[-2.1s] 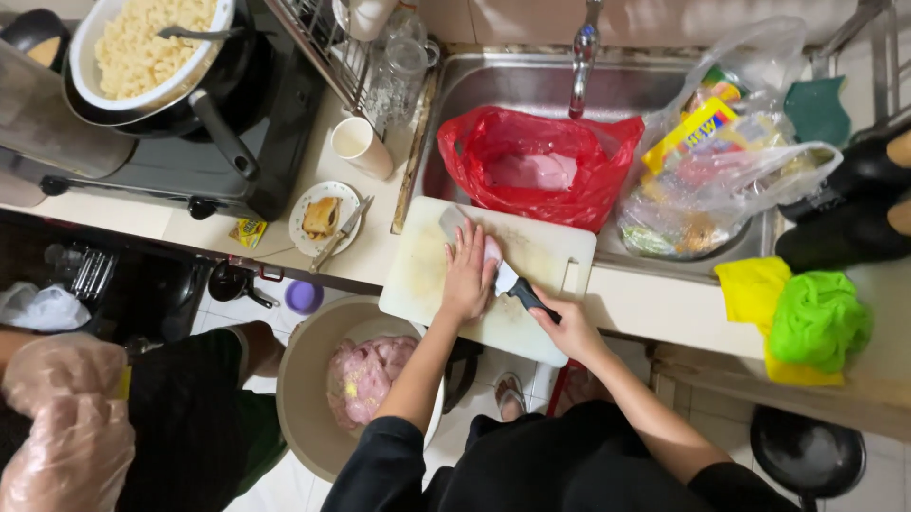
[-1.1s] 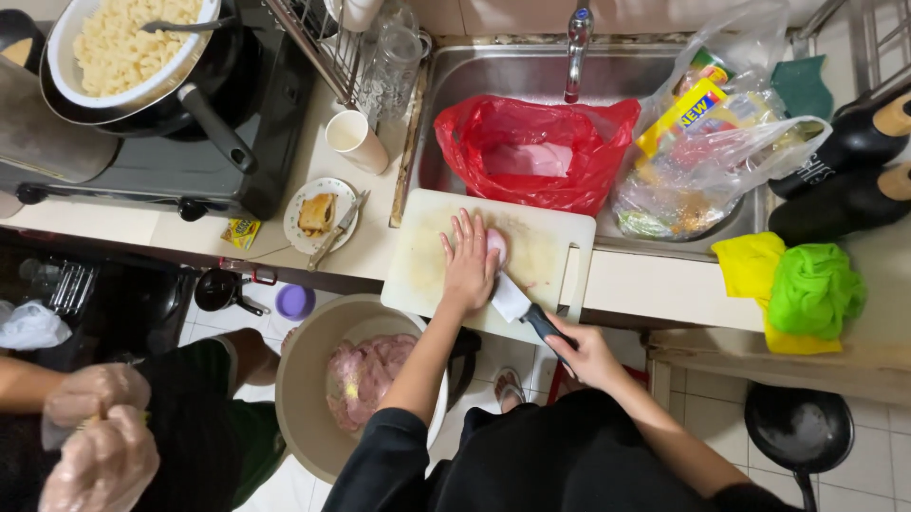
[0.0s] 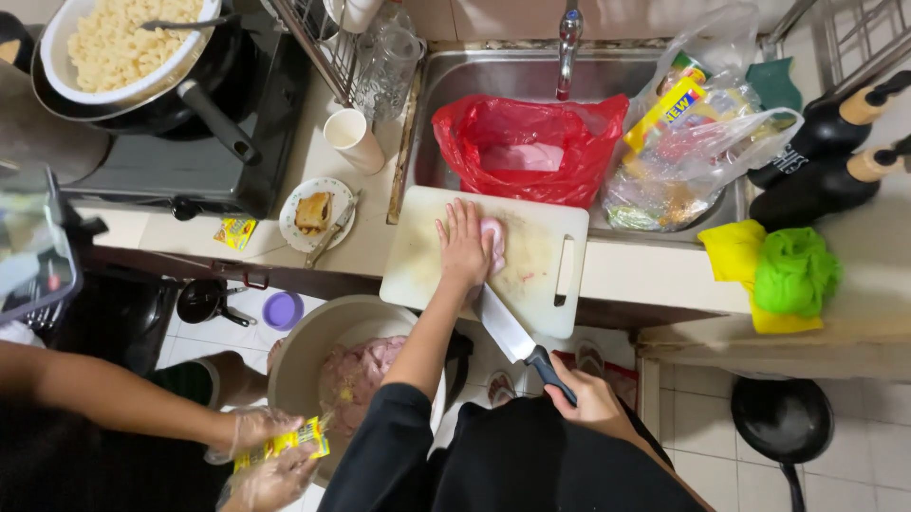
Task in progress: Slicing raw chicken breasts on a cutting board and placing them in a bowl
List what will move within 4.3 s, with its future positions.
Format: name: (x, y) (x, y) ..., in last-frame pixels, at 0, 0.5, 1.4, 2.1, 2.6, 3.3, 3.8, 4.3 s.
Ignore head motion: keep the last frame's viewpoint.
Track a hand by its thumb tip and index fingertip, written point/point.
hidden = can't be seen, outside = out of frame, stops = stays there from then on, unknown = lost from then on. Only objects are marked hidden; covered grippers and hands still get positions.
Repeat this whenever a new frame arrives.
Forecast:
black-handled kitchen knife: (515, 338) (605, 317) (459, 310) (455, 302) (506, 312) (568, 271) (657, 243) (691, 184)
small raw chicken piece: (488, 243) (484, 257) (462, 260) (462, 260) (462, 260) (400, 258) hidden hidden
thin raw chicken slice: hidden hidden (421, 279) (407, 270) (417, 223) hidden hidden hidden
left hand: (490, 232)/(469, 203) (467, 256)/(461, 234) (414, 265)/(420, 266) (390, 251)/(390, 249) (437, 218)/(431, 223) (420, 269)/(388, 246) (414, 230)/(408, 208) (521, 138)/(522, 145)
right hand: (551, 392)/(548, 354) (637, 400)/(630, 364) (495, 364)/(479, 331) (490, 356)/(477, 323) (543, 364)/(534, 329) (597, 324)/(593, 287) (653, 310)/(675, 281) (667, 247)/(692, 225)

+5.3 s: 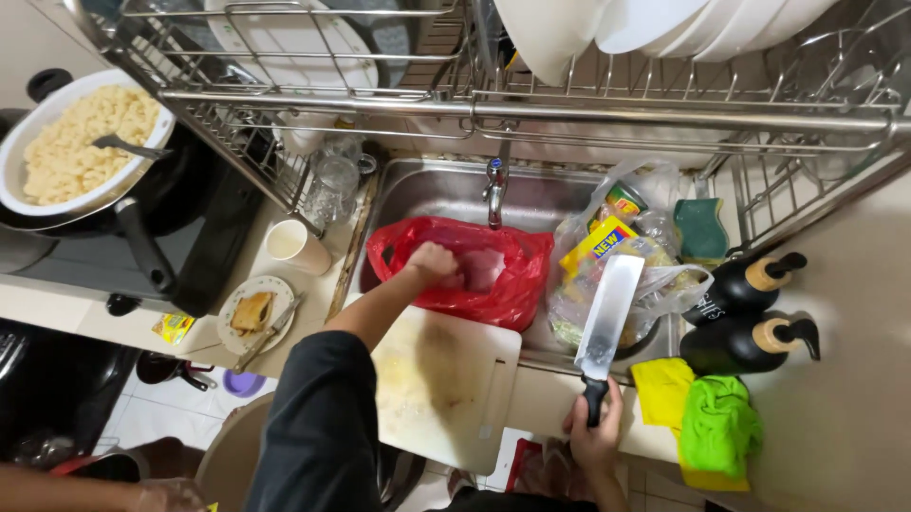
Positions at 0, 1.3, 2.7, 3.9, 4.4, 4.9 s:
black-handled kitchen knife: (604, 336) (594, 350) (461, 416) (353, 421) (366, 414) (377, 452)
raw chicken breast half: (477, 267) (409, 389) (410, 358) (383, 362) stops
plump raw chicken breast half: hidden (374, 359) (372, 347) (366, 358) (355, 366) (322, 346)
left hand: (459, 274)/(440, 273) (360, 367)/(342, 342) (365, 367)/(353, 348) (357, 388)/(335, 382) (342, 402)/(324, 404) (308, 374)/(289, 376)
right hand: (582, 400)/(607, 378) (575, 410)/(600, 389) (475, 492)/(482, 467) (364, 493)/(363, 448) (383, 473)/(376, 427) outside/(403, 486)

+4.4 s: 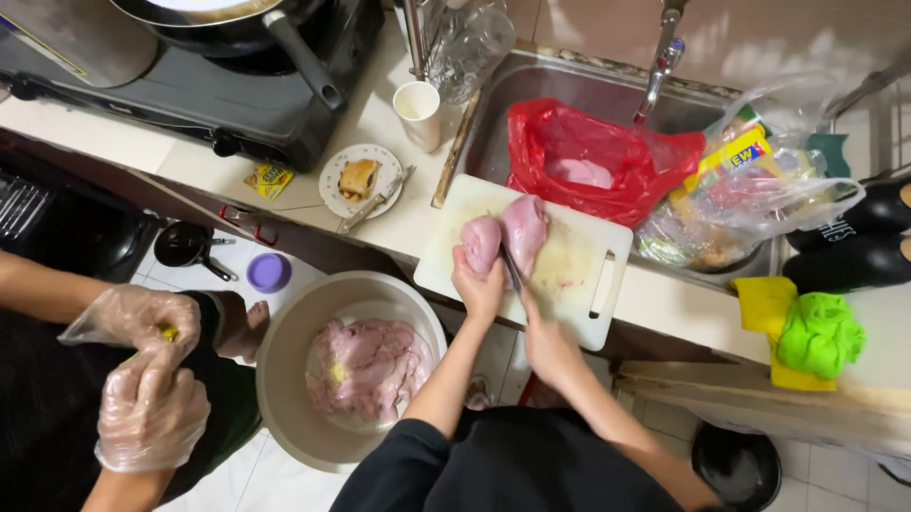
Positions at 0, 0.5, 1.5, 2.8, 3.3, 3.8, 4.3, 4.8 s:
black-handled kitchen knife: (515, 276) (529, 309) (641, 329) (610, 290) (564, 248) (546, 246) (570, 349) (577, 305)
raw chicken breast half: (524, 232) (524, 232) (535, 233) (550, 245) (548, 239) (549, 236) (548, 247) (547, 249)
plump raw chicken breast half: (481, 242) (456, 214) (464, 229) stops
left hand: (495, 261)/(475, 261) (475, 226)/(452, 226) (541, 227)/(531, 214) (541, 260)/(527, 237) (534, 251)/(516, 231) (531, 250)/(515, 232) (518, 250)/(510, 239) (527, 254)/(502, 232)
right hand: (531, 330)/(524, 290) (558, 387)/(553, 342) (663, 394)/(659, 349) (628, 350)/(625, 312) (568, 308)/(571, 273) (551, 304)/(554, 270) (587, 419)/(591, 374) (593, 375)/(591, 333)

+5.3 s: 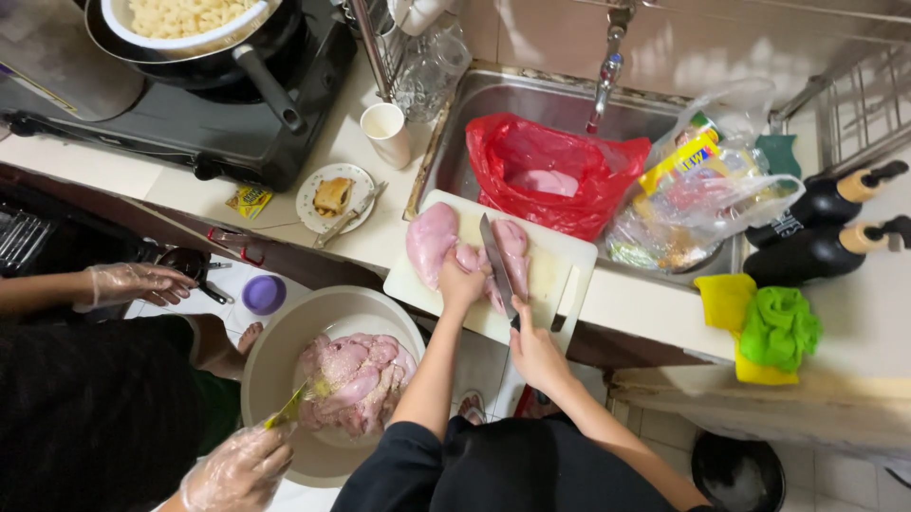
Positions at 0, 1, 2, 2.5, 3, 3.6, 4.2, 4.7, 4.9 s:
black-handled kitchen knife: (500, 273) (546, 337) (560, 313) (614, 303) (628, 323) (605, 309) (588, 303) (571, 292) (558, 273)
raw chicken breast half: (510, 256) (513, 253) (513, 253) (521, 259) (535, 254) (537, 273) (545, 267) (535, 271) (528, 273)
raw chicken strip: (468, 259) (435, 286) (300, 322) hidden hidden hidden hidden hidden hidden
left hand: (491, 266)/(463, 250) (442, 280)/(423, 287) (314, 307)/(305, 326) (518, 248)/(496, 250) (539, 243)/(523, 238) (551, 287)/(535, 262) (546, 273)/(555, 244) (541, 273)/(543, 241) (537, 274)/(539, 241)
right hand: (513, 332)/(511, 300) (581, 401)/(575, 360) (598, 374)/(593, 335) (640, 373)/(645, 341) (664, 394)/(660, 368) (642, 368)/(644, 345) (624, 369)/(621, 344) (596, 356)/(597, 334) (589, 330)/(589, 312)

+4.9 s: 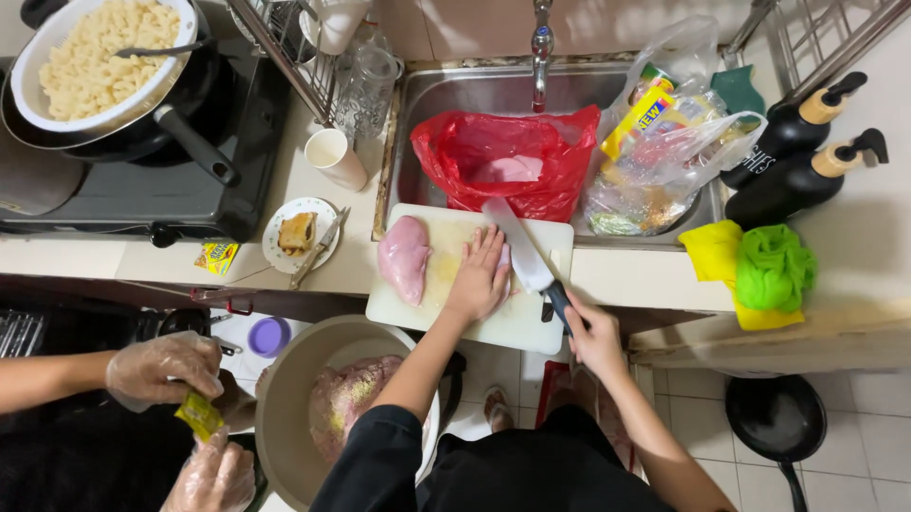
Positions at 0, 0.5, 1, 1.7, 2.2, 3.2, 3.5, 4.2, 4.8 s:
black-handled kitchen knife: (528, 262) (528, 284) (528, 303) (518, 316) (511, 332) (500, 368) (551, 386) (541, 295) (482, 307)
raw chicken breast half: (498, 269) (494, 278) (494, 281) (493, 278) (492, 276) (488, 277) (485, 276) (485, 250) (485, 250)
left hand: (507, 267)/(503, 233) (505, 265)/(499, 230) (503, 264)/(497, 229) (502, 263)/(494, 228) (498, 263)/(490, 227) (486, 245)/(474, 217) (488, 253)/(464, 225) (458, 265)/(446, 254) (438, 271)/(444, 286)
right hand: (571, 314)/(568, 295) (567, 328)/(563, 307) (570, 353)/(567, 332) (547, 362)/(545, 339) (538, 378)/(539, 350) (532, 424)/(536, 395) (600, 451)/(598, 417) (571, 358)/(576, 328) (516, 369)/(512, 334)

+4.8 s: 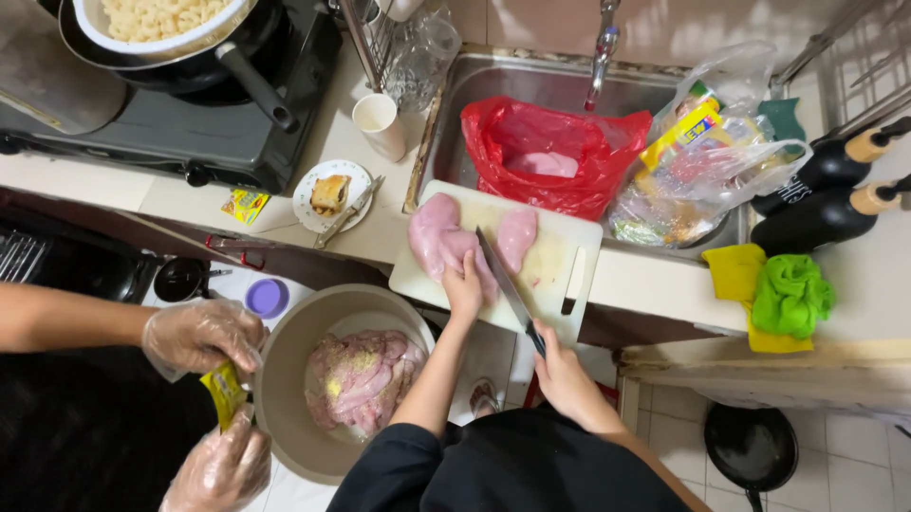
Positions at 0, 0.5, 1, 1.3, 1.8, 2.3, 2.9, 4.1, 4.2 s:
black-handled kitchen knife: (510, 292) (554, 325) (607, 272) (598, 260) (584, 269) (611, 272) (586, 258) (507, 278) (500, 273)
raw chicken breast half: (515, 238) (515, 238) (510, 230) (381, 294) hidden hidden hidden hidden hidden
plump raw chicken breast half: (431, 230) (431, 230) (431, 230) (431, 230) (431, 230) (447, 219) (505, 241) (501, 260) (501, 260)
raw chicken fillet slice: (468, 260) (491, 209) hidden hidden hidden hidden hidden hidden hidden
left hand: (466, 252)/(470, 267) (497, 219)/(487, 239) (518, 247)/(498, 229) (402, 308)/(376, 304) (385, 276)/(364, 261) (457, 225)/(438, 208) (518, 229)/(486, 214) (457, 259)/(456, 256) (452, 261)/(453, 257)
right hand: (536, 355)/(534, 322) (591, 386)/(593, 348) (639, 344)/(646, 307) (632, 327)/(636, 291) (618, 335)/(622, 298) (638, 347)/(650, 309) (616, 331)/(622, 296) (527, 319)/(521, 283) (513, 302)/(508, 266)

